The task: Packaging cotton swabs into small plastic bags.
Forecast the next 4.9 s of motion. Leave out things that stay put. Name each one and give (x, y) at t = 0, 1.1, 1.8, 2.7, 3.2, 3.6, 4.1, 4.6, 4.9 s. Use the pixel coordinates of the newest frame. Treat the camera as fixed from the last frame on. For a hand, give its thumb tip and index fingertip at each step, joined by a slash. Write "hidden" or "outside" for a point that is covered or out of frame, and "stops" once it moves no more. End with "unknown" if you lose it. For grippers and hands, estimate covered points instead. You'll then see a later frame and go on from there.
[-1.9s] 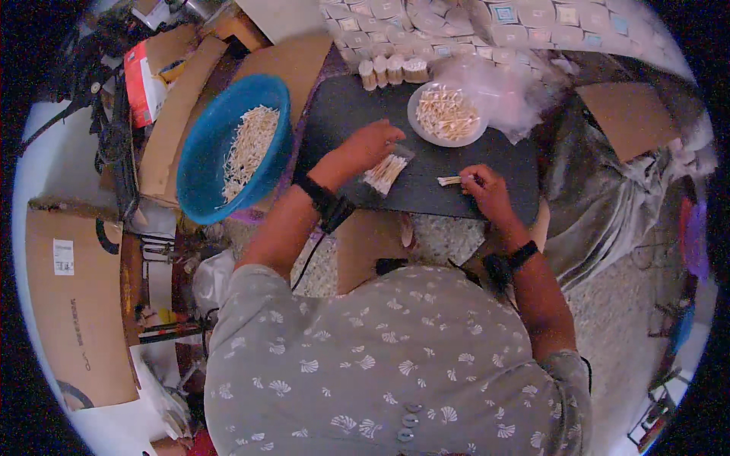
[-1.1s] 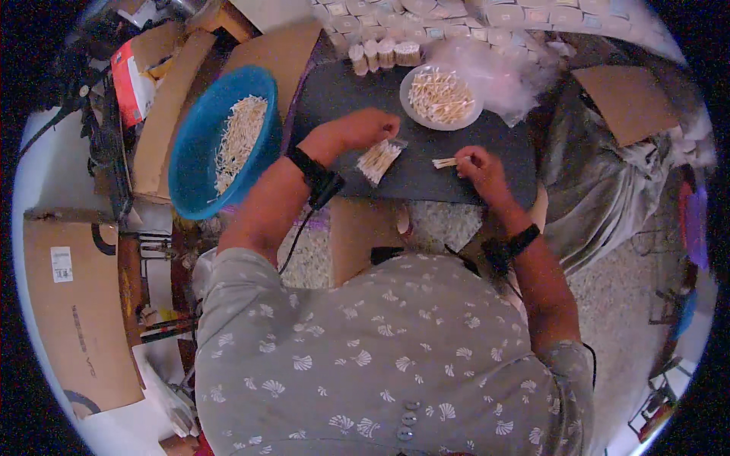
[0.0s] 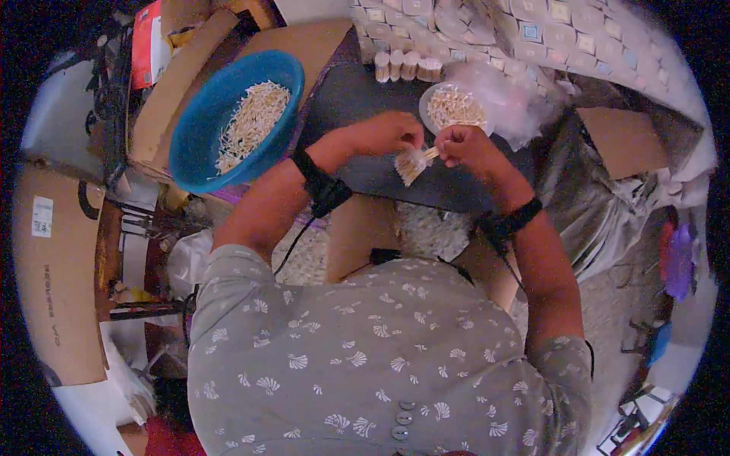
small clear bag of cotton swabs: (411, 165) (408, 170) (406, 168) (385, 167) (390, 163) (388, 155) (384, 116) stops
left hand: (411, 154)/(414, 147) (415, 151)/(416, 150) (417, 152)/(419, 145) (382, 155)/(379, 151) (384, 158)/(382, 154) (383, 143)/(381, 140) (381, 102)/(381, 101) (374, 117)/(373, 101) (380, 139)/(374, 114)
right hand: (439, 144)/(438, 148) (432, 148)/(431, 150) (427, 149)/(427, 148) (402, 182)/(393, 143) (409, 180)/(399, 149) (447, 175)/(441, 165) (486, 171)/(487, 157) stops

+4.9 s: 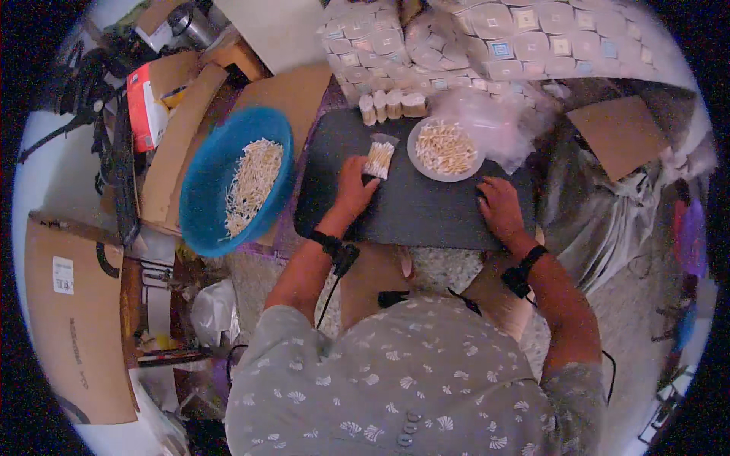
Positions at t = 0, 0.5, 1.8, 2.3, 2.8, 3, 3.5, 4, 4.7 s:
small clear bag of cotton swabs: (380, 157) (385, 140) (377, 151) stops
wooden cotton swab: hidden hidden (427, 148) (447, 197) (446, 200) (444, 199) (447, 200) stops
wooden cotton swab: hidden hidden hidden (460, 217) (460, 217) (460, 217) (480, 194) stops
left hand: (376, 183)/(367, 159) (397, 159)/(395, 143) (425, 151)/(421, 147) (435, 197)/(435, 197) (434, 201)/(434, 200) (432, 201)/(432, 198) (433, 203)/(435, 200) (433, 202)/(435, 199) (439, 210)/(440, 211)
right hand: (482, 202)/(481, 184) (481, 202)/(481, 186) (480, 201)/(480, 187) (466, 203)/(465, 195) (456, 217)/(462, 199) (453, 223)/(459, 197) (470, 200)/(474, 184) (450, 214)/(451, 209) (451, 206)/(454, 201)

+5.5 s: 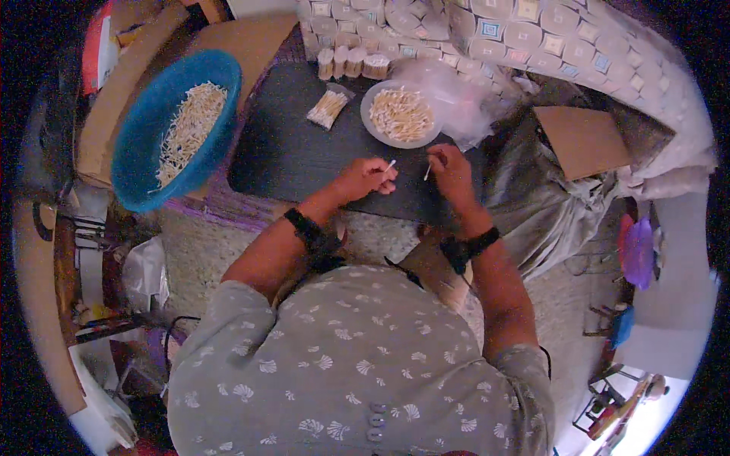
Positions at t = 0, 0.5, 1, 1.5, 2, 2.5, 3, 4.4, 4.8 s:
wooden cotton swab: (389, 168) (382, 159) (380, 164) (382, 171) (372, 162) (369, 161) (365, 153) (372, 160) (371, 162)
wooden cotton swab: (430, 168) (441, 177) (426, 176) (409, 165) (402, 173) (384, 173) hidden hidden hidden
left hand: (390, 171)/(395, 178) (387, 165)/(391, 170) (396, 164)/(399, 170) (398, 177)/(399, 181) (390, 168)/(387, 170) (383, 160)/(389, 170) (368, 152)/(368, 149) (372, 161)/(370, 158) (373, 163)/(371, 160)
right hand: (431, 160)/(433, 154) (434, 160)/(439, 156) (429, 158)/(428, 159) (418, 154)/(416, 153) (410, 180)/(410, 177) (392, 186)/(393, 180) (424, 129)/(422, 122) (390, 109)/(382, 100) (400, 119)/(393, 111)

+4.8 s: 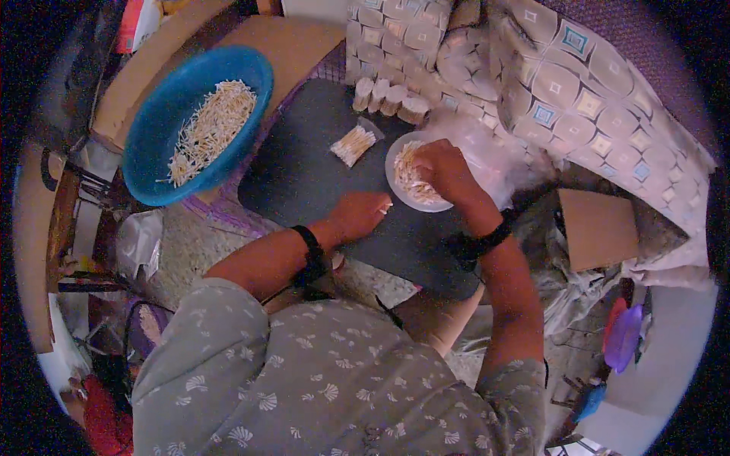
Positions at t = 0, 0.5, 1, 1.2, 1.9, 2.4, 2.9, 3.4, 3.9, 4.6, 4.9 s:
wooden cotton swab: (383, 209) (387, 208) (385, 205) (387, 207) (388, 205) (385, 199) (381, 194) (373, 195) (385, 208) (387, 209) (382, 193)
wooden cotton swab: hidden hidden hidden hidden (440, 159) (419, 214) (411, 213) (397, 214) (411, 216) (401, 214) (391, 194)
left hand: (385, 210)/(384, 206) (385, 208)/(386, 203) (387, 208)/(385, 204) (386, 207)/(384, 204) (387, 207)/(387, 202) (385, 201)/(385, 197) (392, 196)/(397, 197) (391, 200)/(389, 205) (396, 221)/(393, 214) (397, 216)/(391, 222) (387, 199)/(388, 200)
right hand: (423, 172)/(418, 162) (434, 186)/(434, 180) (431, 183)/(435, 176) (430, 183)/(435, 176) (434, 164)/(437, 161) (424, 209)/(422, 207) (406, 222)/(408, 218) (402, 227)/(404, 223) (423, 218)/(423, 214) (405, 222)/(408, 216) (413, 250)/(411, 237)

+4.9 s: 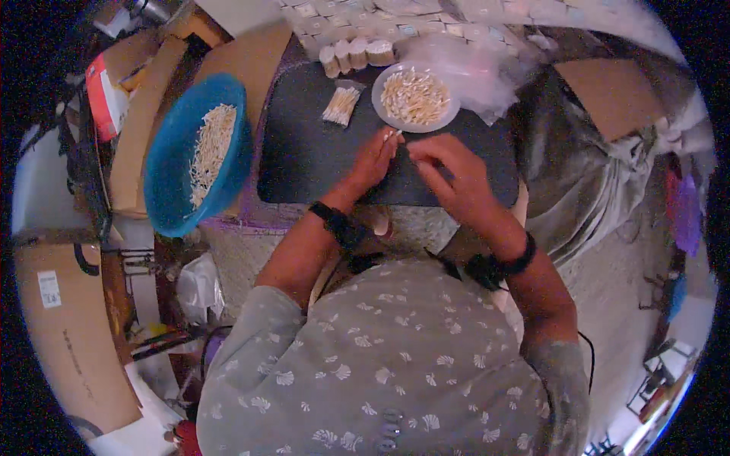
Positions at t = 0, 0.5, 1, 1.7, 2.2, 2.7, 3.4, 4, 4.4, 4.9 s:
wooden cotton swab: (388, 137) (396, 143) (405, 143) (407, 141) (407, 141) (404, 139) (386, 139) (384, 140) (390, 142) (401, 149)
wooden cotton swab: hidden hidden hidden hidden hidden (447, 121) (417, 138) (416, 143) (416, 144) (418, 151)
left hand: (395, 140)/(397, 142) (398, 146)/(398, 140) (405, 147)/(405, 141) (406, 146)/(405, 142) (406, 144)/(406, 141) (406, 143)/(406, 134) (401, 140)/(403, 136) (402, 142)/(403, 141) (403, 147)/(399, 144) (406, 153)/(403, 151)
right hand: (423, 164)/(415, 152) (360, 290)/(342, 280) (404, 114)/(398, 106) (433, 92)/(428, 81) (419, 87)/(417, 82) (448, 126)/(451, 122) (429, 148)/(431, 142) stops

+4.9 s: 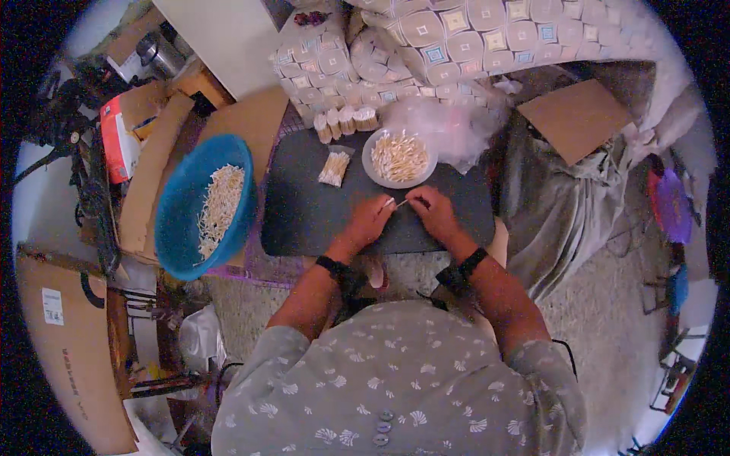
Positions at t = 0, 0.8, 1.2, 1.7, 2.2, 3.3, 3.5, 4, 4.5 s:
wooden cotton swab: (401, 204) (389, 193) hidden hidden hidden hidden hidden hidden hidden
right hand: (412, 202)/(410, 197) (424, 171)/(441, 150) (433, 149)/(431, 134) (404, 161)/(411, 156) (409, 162)/(407, 155) (418, 199)/(418, 199) (417, 202)/(417, 199) (411, 204)/(412, 204) (410, 209)/(411, 206)

